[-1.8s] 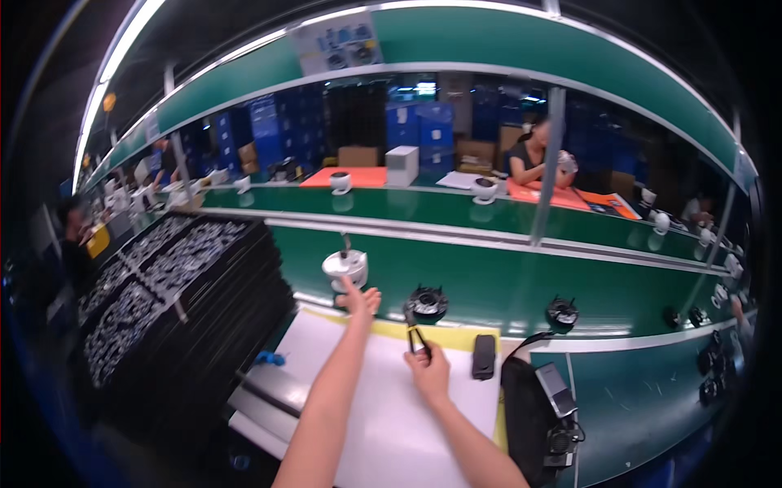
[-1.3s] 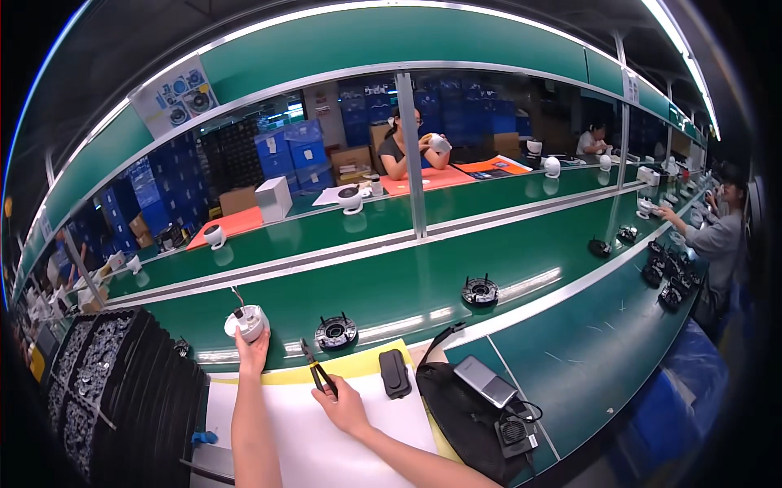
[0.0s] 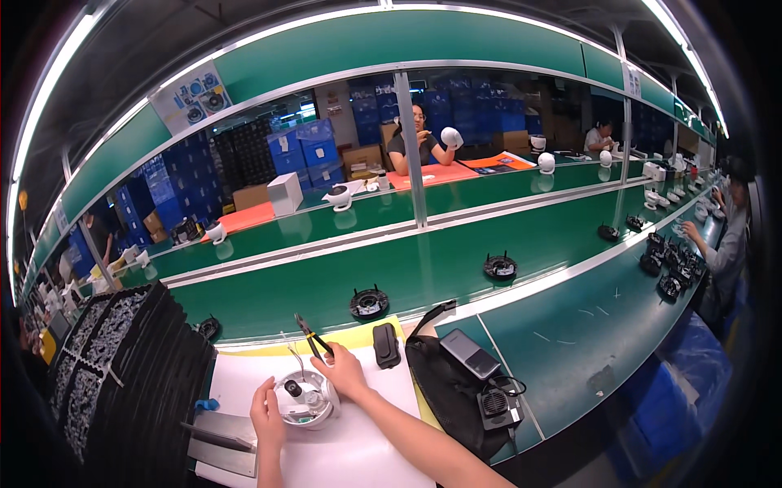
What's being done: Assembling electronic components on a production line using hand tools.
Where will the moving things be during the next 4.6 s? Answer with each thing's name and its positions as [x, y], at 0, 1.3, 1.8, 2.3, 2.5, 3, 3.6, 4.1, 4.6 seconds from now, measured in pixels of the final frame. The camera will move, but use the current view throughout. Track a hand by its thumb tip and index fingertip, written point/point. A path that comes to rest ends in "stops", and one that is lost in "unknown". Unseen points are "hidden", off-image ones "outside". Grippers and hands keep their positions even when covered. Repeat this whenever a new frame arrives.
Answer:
black and yellow cutting pliers: [313, 338] [309, 342] [315, 339] [319, 308] [322, 306] [337, 340] [338, 341] [332, 343] [307, 347]
left hand: [272, 395]/[274, 392] [281, 390]/[280, 385] [288, 374]/[290, 373] [287, 378]/[288, 377] [287, 375]/[288, 375] [290, 384]/[287, 381] [285, 384]/[281, 384] [285, 385]/[283, 383] [283, 378]/[284, 377]
right hand: [313, 359]/[329, 347] [312, 365]/[326, 354] [317, 361]/[330, 351] [322, 334]/[331, 318] [325, 332]/[327, 325] [335, 356]/[330, 359] [335, 356]/[330, 361] [327, 360]/[328, 360] [336, 360]/[332, 326]

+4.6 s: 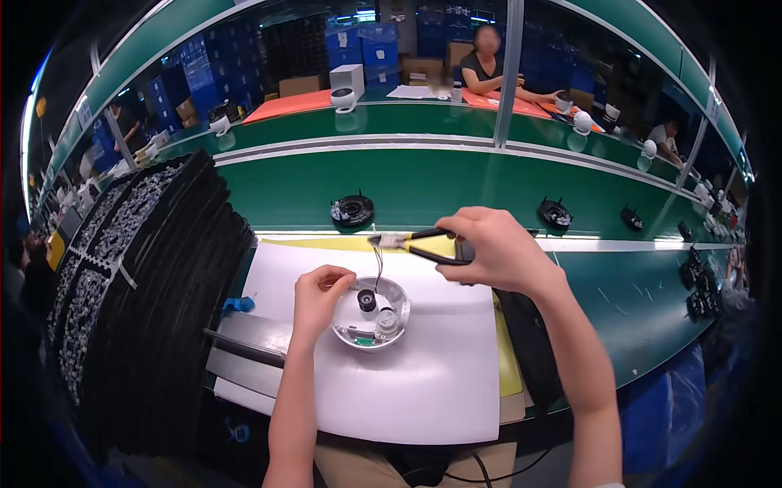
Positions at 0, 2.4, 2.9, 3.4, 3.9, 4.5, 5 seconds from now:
black and yellow cutting pliers: [413, 244] [393, 271] [431, 244] [436, 276] [436, 281] [417, 291] [407, 308]
white round camera housing with wires: [371, 314] [371, 314] [371, 314] [371, 314] [371, 314] [375, 192] [482, 182]
right hand: [449, 266]/[449, 223] [434, 274]/[423, 248] [463, 273]/[464, 229] [436, 306]/[440, 289] [429, 313]/[444, 296] [423, 323]/[445, 295] [417, 337]/[436, 298]

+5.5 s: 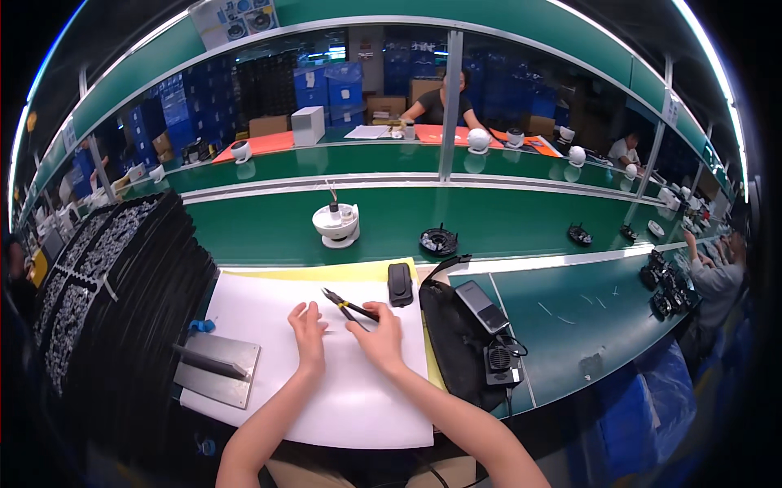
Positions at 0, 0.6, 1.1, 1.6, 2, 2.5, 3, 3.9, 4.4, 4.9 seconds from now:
black and yellow cutting pliers: [346, 307] [300, 292] [286, 300] stops
left hand: [307, 307]/[305, 306] [304, 290]/[325, 290] [294, 291]/[304, 304] [293, 293]/[294, 312] [300, 301]/[296, 313] stops
right hand: [349, 324]/[368, 308] [322, 311]/[330, 299] [312, 320]/[323, 310] [305, 321]/[316, 322] [306, 324]/[319, 322] [308, 324]/[325, 318] [310, 324]/[325, 319] [306, 325]/[322, 319] [327, 301]/[337, 301] [335, 281]/[345, 269]

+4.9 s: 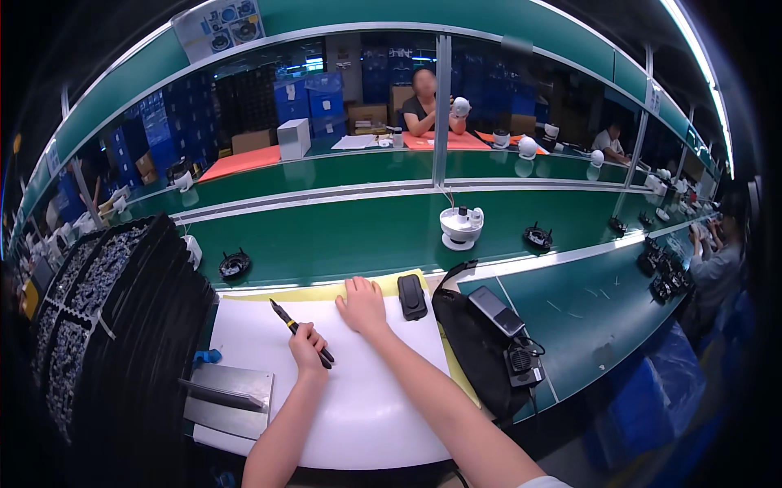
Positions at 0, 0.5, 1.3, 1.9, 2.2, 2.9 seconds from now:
left hand: [308, 323]/[307, 336] [312, 324]/[310, 337] [310, 322]/[309, 333] [300, 313]/[313, 328] [294, 314]/[311, 329] [295, 309]/[308, 328]
right hand: [341, 298]/[349, 285] [345, 296]/[353, 283] [344, 305]/[347, 298] [337, 304]/[339, 299] [332, 305]/[333, 300] [328, 371]/[326, 326]

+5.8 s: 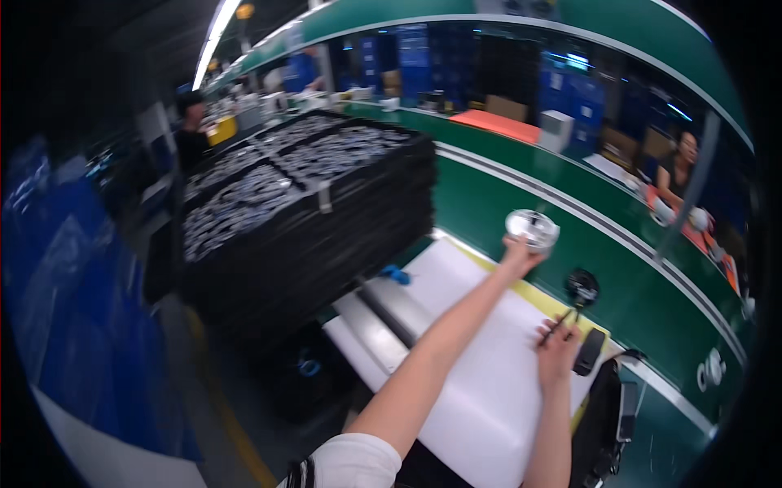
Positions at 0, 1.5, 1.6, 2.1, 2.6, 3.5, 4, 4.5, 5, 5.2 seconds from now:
black and yellow cutting pliers: [566, 320] [535, 366] [533, 370] [524, 367] [521, 364] [530, 357] [595, 394] [477, 427] [472, 402] [470, 401]
white round camera housing with wires: [532, 232] [502, 373] [502, 373] [502, 373] [502, 373] [502, 373] [502, 373] [599, 344] [614, 275] [683, 372]
left hand: [527, 234]/[522, 234] [492, 342]/[493, 338] [494, 345]/[499, 340] [497, 346]/[502, 341] [497, 346]/[503, 342] [498, 343]/[501, 334] [478, 328]/[472, 326] [515, 292]/[524, 304] [555, 241]/[553, 247] [551, 258]/[531, 263]
right hand: [576, 326]/[559, 320] [580, 399]/[589, 350] [577, 399]/[585, 352] [573, 394]/[579, 351] [573, 387]/[575, 348] [581, 384]/[583, 347] [603, 436]/[627, 391] [500, 473]/[529, 439] [488, 440]/[519, 411] [490, 436]/[520, 407]

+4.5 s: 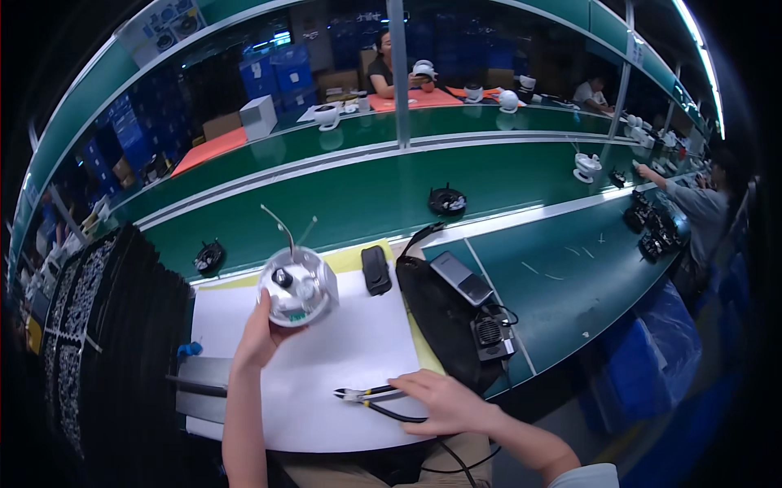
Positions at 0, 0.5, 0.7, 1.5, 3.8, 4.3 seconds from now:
black and yellow cutting pliers: [370, 398] [347, 384] [345, 385] [347, 350] [358, 336] [358, 336]
white round camera housing with wires: [298, 288] [304, 209] [374, 246] stops
left hand: [265, 287]/[290, 287] [296, 211]/[302, 215] [294, 229]/[288, 245] [319, 390]/[315, 390] unknown
right hand: [407, 422]/[395, 381] [370, 407]/[366, 367] [367, 403]/[362, 363] [371, 391]/[374, 353] unknown

